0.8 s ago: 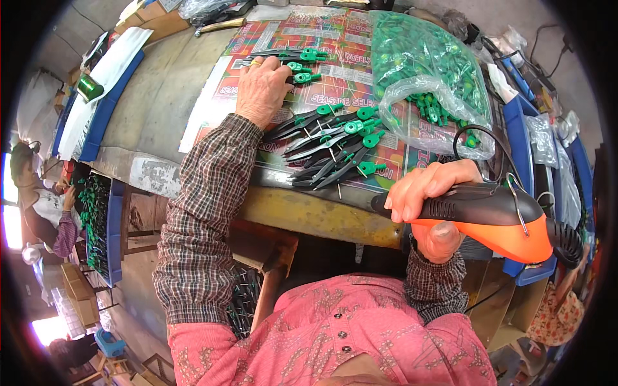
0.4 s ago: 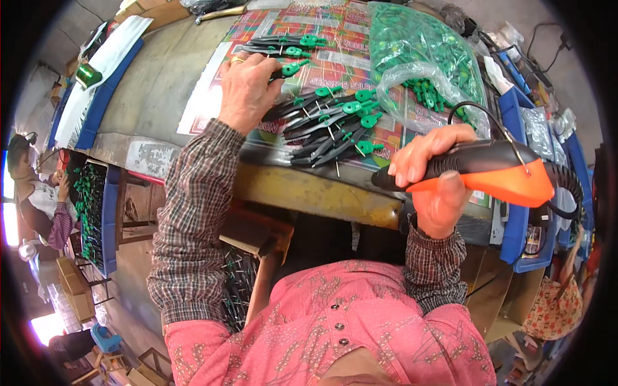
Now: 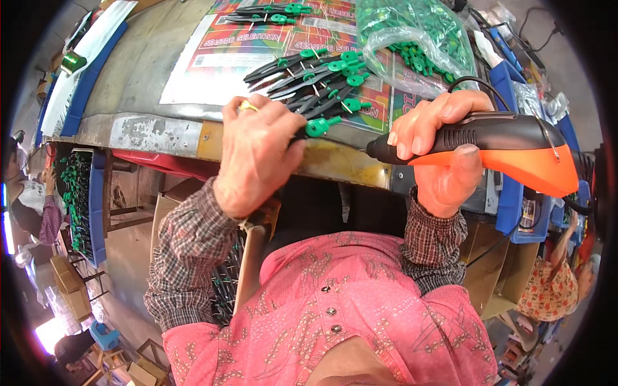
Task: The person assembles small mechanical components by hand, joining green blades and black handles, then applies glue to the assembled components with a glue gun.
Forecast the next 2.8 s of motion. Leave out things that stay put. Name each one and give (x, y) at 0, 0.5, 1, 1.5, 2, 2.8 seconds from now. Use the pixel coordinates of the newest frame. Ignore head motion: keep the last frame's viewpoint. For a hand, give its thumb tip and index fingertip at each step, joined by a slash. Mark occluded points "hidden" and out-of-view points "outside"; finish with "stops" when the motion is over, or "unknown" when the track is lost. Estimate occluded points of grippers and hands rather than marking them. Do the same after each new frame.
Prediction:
orange and black electric tool: (483, 147) (490, 174) (470, 149) (456, 143) (447, 111) (458, 129)
black handle assembly with green head: (310, 128) (338, 156) (338, 157) (340, 157) stops
left hand: (293, 142)/(300, 123) (328, 167)/(332, 152) (335, 168)/(333, 158) (334, 169)/(336, 153) (338, 168)/(334, 159) (338, 166)/(333, 159)
right hand: (475, 155)/(446, 106) (479, 188)/(447, 125) (436, 161)/(413, 104) (431, 155)/(405, 101) (380, 126)/(376, 98) (397, 154)/(385, 99)

